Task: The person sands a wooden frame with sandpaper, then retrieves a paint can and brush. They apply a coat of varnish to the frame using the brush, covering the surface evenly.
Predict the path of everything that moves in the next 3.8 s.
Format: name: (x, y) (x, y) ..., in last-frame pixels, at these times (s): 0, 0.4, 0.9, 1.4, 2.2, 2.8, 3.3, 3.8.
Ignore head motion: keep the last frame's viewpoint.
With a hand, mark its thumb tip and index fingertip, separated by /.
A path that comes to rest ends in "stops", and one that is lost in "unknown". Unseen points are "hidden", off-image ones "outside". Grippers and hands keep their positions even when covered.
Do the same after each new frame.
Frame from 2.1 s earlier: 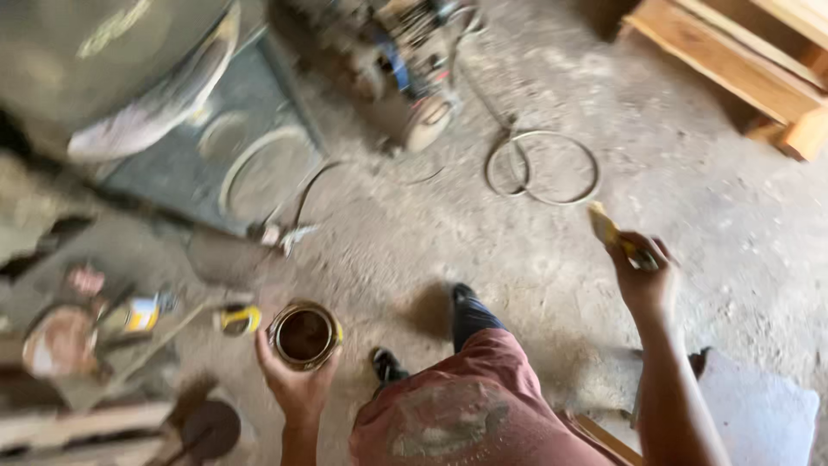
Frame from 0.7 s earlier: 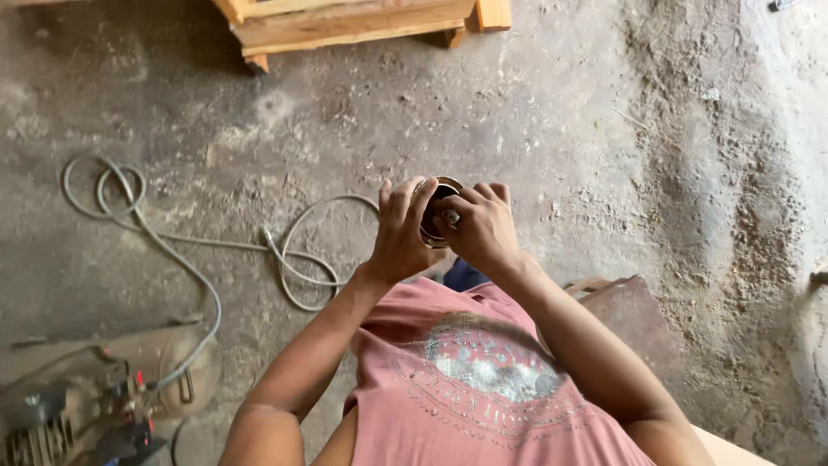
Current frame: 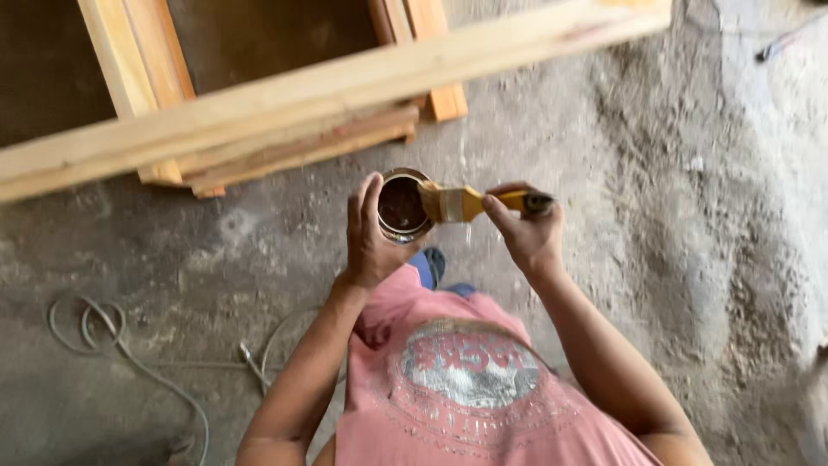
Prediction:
open varnish can: (402, 206) (402, 45) (389, 40) (400, 25) (452, 14) outside (519, 12) (539, 2)
yellow-handled paintbrush: (479, 203) (545, 61) (430, 59) (484, 33) outside outside outside hidden
left hand: (429, 226)/(375, 178) (423, 75)/(374, 6) (405, 68)/(370, 8) (417, 56)/outside (463, 47)/outside (500, 26)/outside (524, 46)/outside (542, 38)/outside
right hand: (486, 194)/(491, 189) (567, 48)/(567, 51) (433, 67)/(433, 56) (484, 42)/(482, 31) outside outside outside outside

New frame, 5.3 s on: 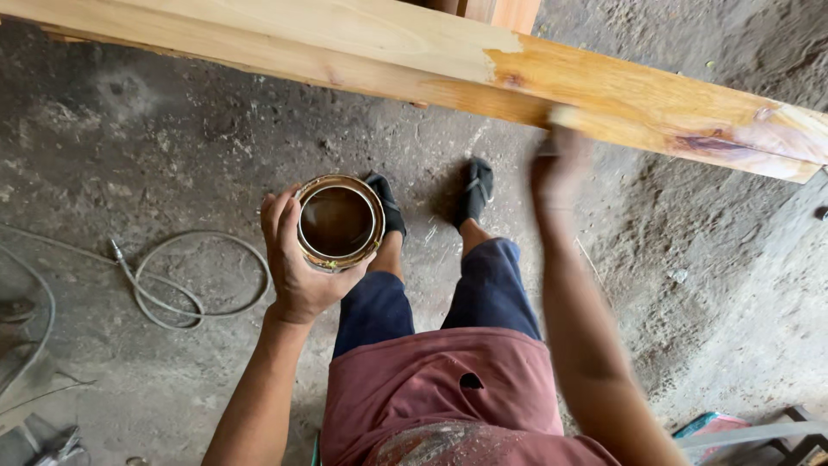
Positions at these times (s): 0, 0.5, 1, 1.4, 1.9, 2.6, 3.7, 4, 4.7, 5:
open varnish can: (338, 223) (449, 219) (650, 207) (665, 207) (508, 210) (347, 192) (176, 130) (85, 137) (60, 111) (57, 107)
yellow-handled paintbrush: (556, 135) (668, 161) (809, 193) outside (617, 198) (428, 196) (460, 61) (260, 20) (245, 33) (570, 113)
left hand: (370, 247)/(297, 203) (463, 246)/(428, 197) (631, 238)/(667, 181) (648, 237)/(686, 177) (521, 231)/(499, 188) (378, 215)/(318, 171) (233, 164)/(97, 102) (157, 165)/outside (132, 147)/outside (132, 141)/outside
right hand: (567, 126)/(560, 117) (668, 158)/(683, 150) (801, 185)/(800, 184) outside/(824, 179) (612, 199)/(616, 185) (431, 200)/(437, 185) (466, 57)/(461, 50) (283, 35)/(280, 19) (271, 53)/(264, 32) (534, 92)/(539, 76)

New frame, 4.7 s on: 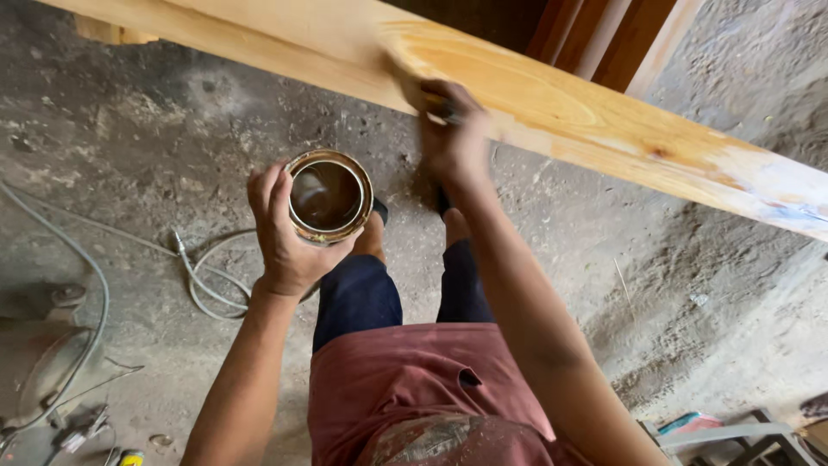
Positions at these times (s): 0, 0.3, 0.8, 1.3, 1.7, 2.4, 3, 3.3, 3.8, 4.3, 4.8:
open varnish can: (327, 195) (325, 191) (282, 213) (255, 237) (225, 246) (154, 264) (154, 255) (150, 233) (87, 161) (88, 130) (44, 132)
yellow-handled paintbrush: (422, 93) (703, 195) (476, 132) (379, 132) (588, 164) (499, 124) (297, 4) (591, 109) outside (421, 21) outside
long pale wooden plank: (453, 78) (453, 78) (453, 78) (453, 78) (453, 78) (453, 78) (453, 78) (453, 78) (453, 78) (453, 78) (382, 12)
left hand: (360, 217)/(283, 174) (361, 213)/(284, 169) (329, 229)/(222, 202) (302, 248)/(194, 233) (280, 260)/(168, 249) (221, 269)/(86, 269) (212, 264)/(86, 253) (213, 242)/(71, 224) (167, 187)/outside (168, 150)/outside (139, 152)/outside
right hand: (443, 114)/(441, 95) (667, 170)/(677, 157) (478, 139)/(477, 121) (387, 144)/(383, 126) (591, 147)/(597, 135) (513, 116)/(504, 103) (321, 23)/(324, 11) (567, 69)/(580, 61) outside (417, 61)/(430, 43) (396, 34)/(425, 8)

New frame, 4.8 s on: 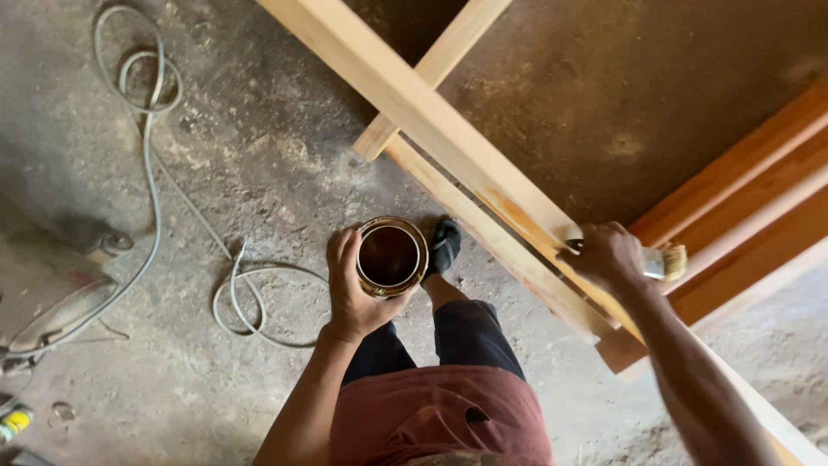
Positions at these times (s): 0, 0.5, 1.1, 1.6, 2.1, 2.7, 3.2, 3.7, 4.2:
open varnish can: (389, 256) (367, 291) (187, 420) outside outside outside outside outside outside
yellow-handled paintbrush: (634, 259) (612, 295) outside outside outside outside (731, 454) (748, 453) (633, 371)
long pale wooden plank: (537, 220) (516, 226) (523, 215) stops
left hand: (413, 278)/(356, 236) (387, 311)/(333, 267) (241, 429)/(104, 411) outside outside outside outside outside outside
right hand: (558, 257)/(581, 252) (535, 284)/(571, 259) outside outside outside outside (725, 448)/(729, 444) (749, 448)/(747, 439) (628, 385)/(629, 377)

